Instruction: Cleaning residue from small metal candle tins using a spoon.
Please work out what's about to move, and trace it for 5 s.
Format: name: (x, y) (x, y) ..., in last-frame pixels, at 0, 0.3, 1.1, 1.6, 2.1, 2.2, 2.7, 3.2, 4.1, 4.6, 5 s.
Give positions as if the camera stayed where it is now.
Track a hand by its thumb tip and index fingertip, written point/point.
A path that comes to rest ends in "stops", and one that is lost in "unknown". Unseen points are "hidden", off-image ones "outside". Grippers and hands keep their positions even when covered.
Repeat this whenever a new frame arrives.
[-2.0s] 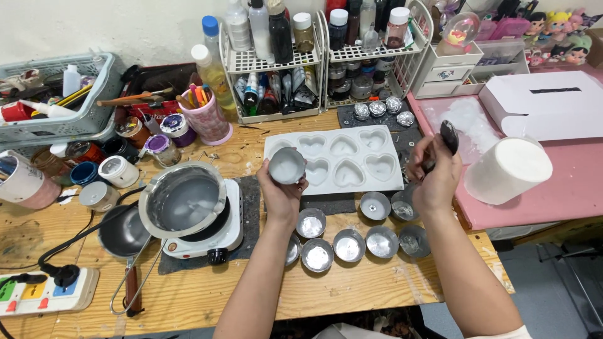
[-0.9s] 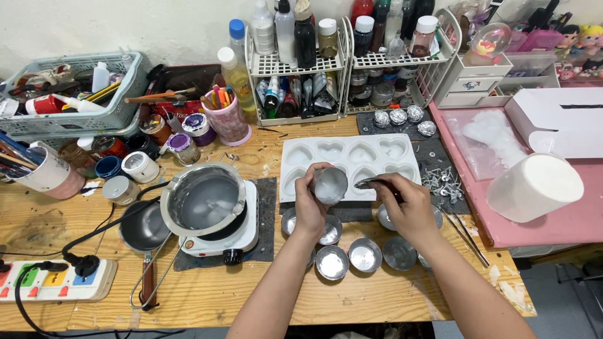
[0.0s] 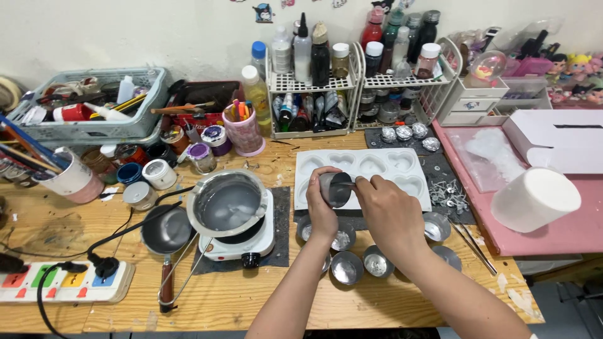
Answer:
small metal candle tin: (335, 189) (330, 187) (323, 193) (317, 191) (327, 193) (326, 192) (322, 193) (335, 196) (339, 198) stops
metal spoon: (349, 186) (340, 185) (327, 189) (322, 186) (326, 189) (325, 188) (331, 189) (337, 191) (339, 193) (347, 192) (342, 193)
left hand: (313, 177)/(336, 173) (307, 177)/(329, 172) (309, 182)/(330, 183) (301, 181)/(323, 179) (315, 177)/(334, 180) (313, 177)/(333, 180) (308, 184)/(328, 182) (326, 178)/(344, 188) (328, 180)/(346, 189) stops
right hand: (356, 192)/(362, 187) (355, 195)/(354, 185) (349, 198)/(349, 197) (342, 201)/(340, 198) (346, 203)/(342, 191) (345, 203)/(343, 197) (348, 203)/(348, 205) (356, 209)/(356, 209) (353, 202)/(357, 204) (352, 197)/(358, 201) (346, 201)/(357, 204)

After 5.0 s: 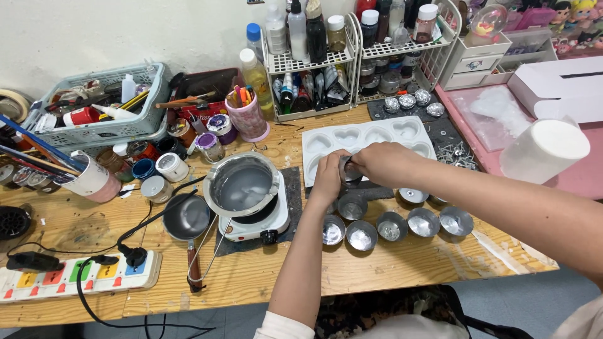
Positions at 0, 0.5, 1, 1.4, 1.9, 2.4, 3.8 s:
metal spoon: (348, 163) (345, 166) (345, 168) (346, 173) (348, 171) (354, 166) (282, 155)
left hand: (335, 153)/(350, 158) (335, 151)/(351, 158) (341, 150)/(355, 168) (346, 157)/(346, 180) (350, 158)/(353, 179) (345, 154)/(357, 168) (330, 149)/(347, 156)
right hand: (353, 170)/(364, 173) (366, 172)/(365, 172) (368, 171)/(368, 171) (369, 177)/(368, 173) (369, 174)/(370, 172) (367, 177)/(372, 179) (273, 157)/(299, 170)

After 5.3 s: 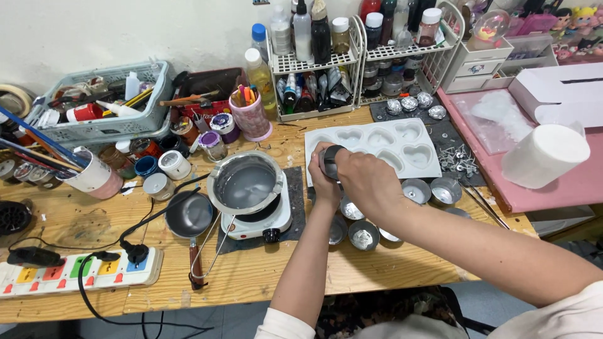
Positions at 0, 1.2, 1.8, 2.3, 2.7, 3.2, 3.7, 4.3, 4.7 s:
small metal candle tin: (330, 163) (349, 169) (346, 169) (348, 170) (346, 169) (349, 168) (351, 167) (351, 171) (349, 165)
metal spoon: (333, 157) (354, 164) (350, 161) (350, 161) (349, 160) (351, 159) (356, 160) (292, 152) (262, 158)
left hand: (314, 153)/(336, 153) (337, 153)/(351, 163) (334, 152)/(351, 160) (333, 152)/(352, 162) (331, 153)/(349, 157) (333, 152)/(351, 161) (335, 154)/(350, 155) (333, 154)/(340, 160) (348, 160)/(348, 154)
right hand: (354, 167)/(355, 167) (368, 175)/(366, 175) (364, 176)/(363, 176) (354, 172)/(362, 173) (346, 169)/(359, 179) (350, 168)/(359, 178) (353, 164)/(369, 185) (282, 155)/(305, 170) (251, 170)/(273, 161)

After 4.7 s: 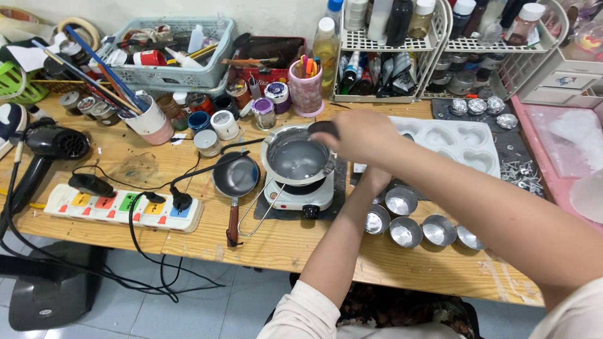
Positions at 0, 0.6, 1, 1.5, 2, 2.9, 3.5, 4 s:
small metal candle tin: (402, 157) (406, 144) (407, 155) (409, 154) (396, 147) (396, 162) stops
metal spoon: (325, 130) (455, 139) (459, 157) (427, 159) (407, 144) (403, 156) stops
left hand: (403, 151)/(403, 145) (383, 130)/(408, 133) (384, 136)/(409, 140) (389, 140)/(412, 137) (371, 140)/(396, 129) (392, 139)/(403, 151) (389, 141)/(403, 149) (390, 144)/(400, 154)
right hand: (313, 140)/(334, 135) (458, 145)/(454, 140) (465, 164)/(457, 158) (443, 166)/(453, 171) (431, 163)/(431, 158) (423, 168)/(424, 165) (421, 166)/(419, 161) (424, 171)/(422, 167)

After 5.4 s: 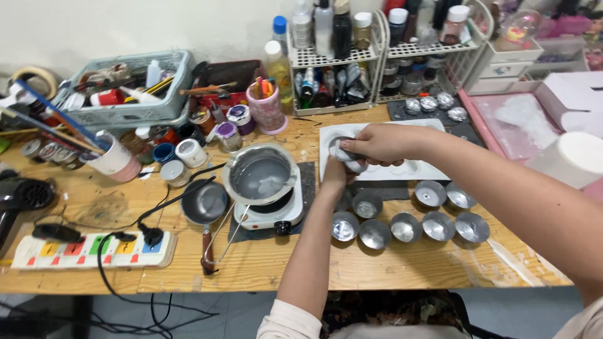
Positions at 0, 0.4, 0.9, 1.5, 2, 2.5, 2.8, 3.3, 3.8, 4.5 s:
small metal candle tin: (343, 151) (361, 147) (349, 154) (343, 153) (348, 159) (353, 164) (351, 158) (344, 154) (348, 155) (357, 158)
metal spoon: (346, 144) (276, 152) (367, 141) (344, 149) (347, 154) (350, 158) (352, 152) (348, 150) (354, 150) (360, 152)
left hand: (343, 149)/(355, 158) (351, 152)/(347, 136) (329, 140)/(348, 138) (324, 144)/(349, 139) (334, 147)/(349, 147) (344, 145)/(355, 156) (335, 142)/(355, 146) (325, 143)/(348, 142) (328, 142)/(352, 142) (343, 138)/(365, 146)
right hand: (341, 145)/(367, 167) (274, 165)/(300, 153) (371, 140)/(388, 143) (365, 159)/(367, 159) (370, 161)/(372, 162) (369, 159)/(371, 159) (372, 158)/(373, 154) (368, 159)/(366, 157) (373, 162)/(368, 159) (382, 165)/(379, 163)

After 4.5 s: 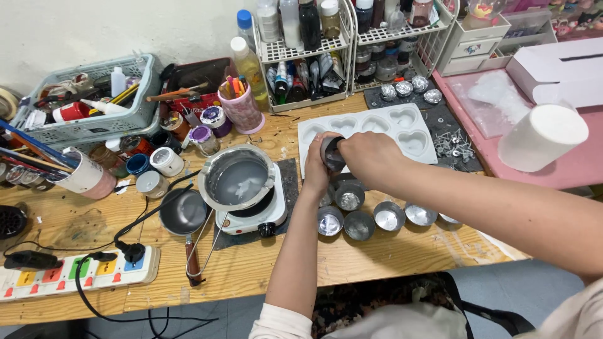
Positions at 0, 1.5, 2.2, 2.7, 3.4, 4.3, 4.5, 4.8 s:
small metal candle tin: (333, 153) (363, 145) (360, 143) (344, 144) (329, 145) (324, 157) (328, 155) (332, 153)
metal spoon: (334, 148) (386, 135) (392, 134) (372, 142) (336, 141) (320, 153) (328, 149) (337, 144)
left hand: (316, 134)/(340, 141) (357, 151)/(353, 130) (347, 134)/(355, 127) (324, 137)/(343, 126) (302, 144)/(320, 129) (310, 140)/(330, 146) (311, 140)/(330, 142) (308, 145)/(321, 132)
right hand: (357, 159)/(354, 157) (377, 139)/(381, 138) (378, 137)/(379, 143) (379, 144)/(375, 144) (362, 154)/(359, 147) (345, 157)/(346, 152) (351, 150)/(352, 149) (362, 146)/(362, 144)

